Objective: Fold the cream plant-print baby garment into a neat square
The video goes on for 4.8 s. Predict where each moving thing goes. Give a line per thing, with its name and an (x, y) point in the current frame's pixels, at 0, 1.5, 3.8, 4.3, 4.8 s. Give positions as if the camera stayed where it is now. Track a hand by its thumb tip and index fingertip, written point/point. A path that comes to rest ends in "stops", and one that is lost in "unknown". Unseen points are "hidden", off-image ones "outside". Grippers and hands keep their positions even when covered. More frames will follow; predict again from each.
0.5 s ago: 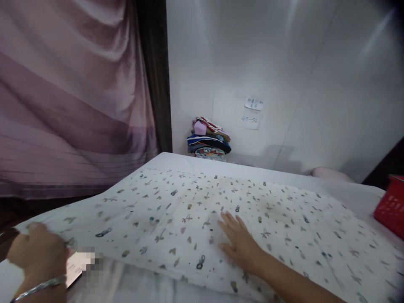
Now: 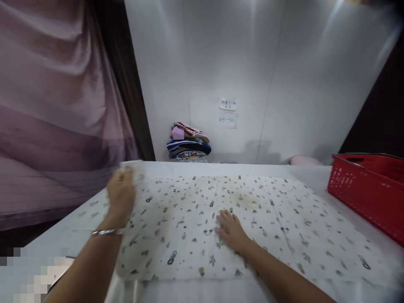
cream plant-print baby garment: (237, 217) (259, 216) (272, 218) (264, 212) (263, 213)
right hand: (217, 227)/(216, 215) (286, 221)/(285, 229) (384, 242)/(386, 245) (385, 253)/(392, 262) (396, 270)/outside

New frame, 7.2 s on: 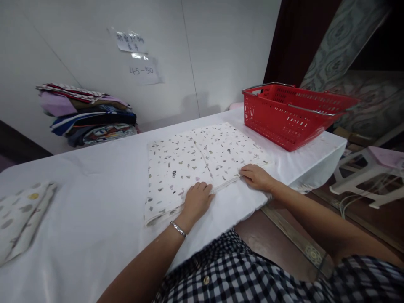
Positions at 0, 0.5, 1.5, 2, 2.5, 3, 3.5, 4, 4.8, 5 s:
left hand: (212, 195)/(211, 191) (213, 194)/(211, 190) (211, 194)/(213, 190) (206, 191)/(212, 185) (215, 192)/(213, 187) (221, 190)/(216, 185) (207, 186)/(209, 185) (204, 188)/(208, 187) (198, 190)/(206, 189) (201, 195)/(207, 194)
right hand: (245, 178)/(238, 176) (244, 177)/(238, 176) (245, 178)/(239, 177) (246, 176)/(238, 174) (242, 176)/(237, 175) (239, 176)/(236, 176) (238, 175)/(237, 175) (237, 175)/(236, 177) (246, 173)/(238, 173) (248, 179)/(239, 179)

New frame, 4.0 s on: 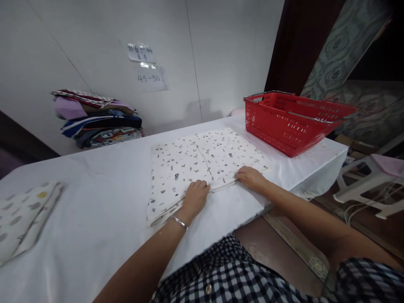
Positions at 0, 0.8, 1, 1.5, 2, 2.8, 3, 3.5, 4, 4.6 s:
cream plant-print baby garment: (201, 163) (201, 163) (202, 166) (202, 167) (200, 167) (201, 167) (201, 168) (202, 168) (210, 167) (208, 169)
left hand: (205, 190)/(209, 190) (200, 193)/(207, 191) (202, 198)/(208, 196) (202, 201)/(209, 198) (202, 200)/(209, 195) (202, 200)/(208, 195) (201, 200)/(208, 195) (202, 202)/(209, 198) (206, 202)/(211, 196) (166, 219)/(173, 208)
right hand: (238, 178)/(237, 181) (247, 176)/(238, 176) (249, 182)/(240, 182) (253, 183)/(243, 181) (275, 176)/(265, 173) (270, 174)/(267, 176) (271, 173)/(269, 174) (276, 176)/(269, 174) (228, 198)/(218, 192) (211, 203)/(204, 200)

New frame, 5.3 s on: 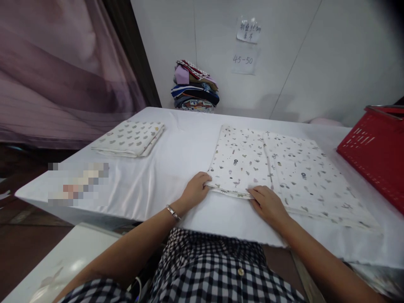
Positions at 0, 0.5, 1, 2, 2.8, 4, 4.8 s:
left hand: (205, 185)/(212, 181) (199, 185)/(207, 182) (225, 191)/(225, 191) (223, 194)/(226, 191) (217, 195)/(230, 188) (220, 186)/(224, 186) (231, 194)/(229, 197)
right hand: (253, 198)/(247, 192) (248, 199)/(244, 195) (244, 195)/(238, 193) (243, 202)/(239, 197) (248, 197)/(240, 190) (241, 192)/(236, 190) (242, 190)/(238, 187)

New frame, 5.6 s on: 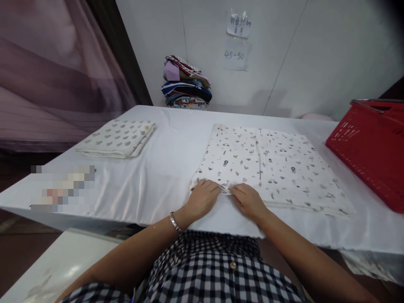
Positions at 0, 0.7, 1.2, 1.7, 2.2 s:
left hand: (217, 193)/(219, 194) (189, 190)/(194, 189) (207, 192)/(209, 193) stops
right hand: (233, 195)/(228, 191) (233, 197)/(228, 192) (229, 195)/(223, 190) (223, 195)/(218, 189) (224, 195)/(217, 190)

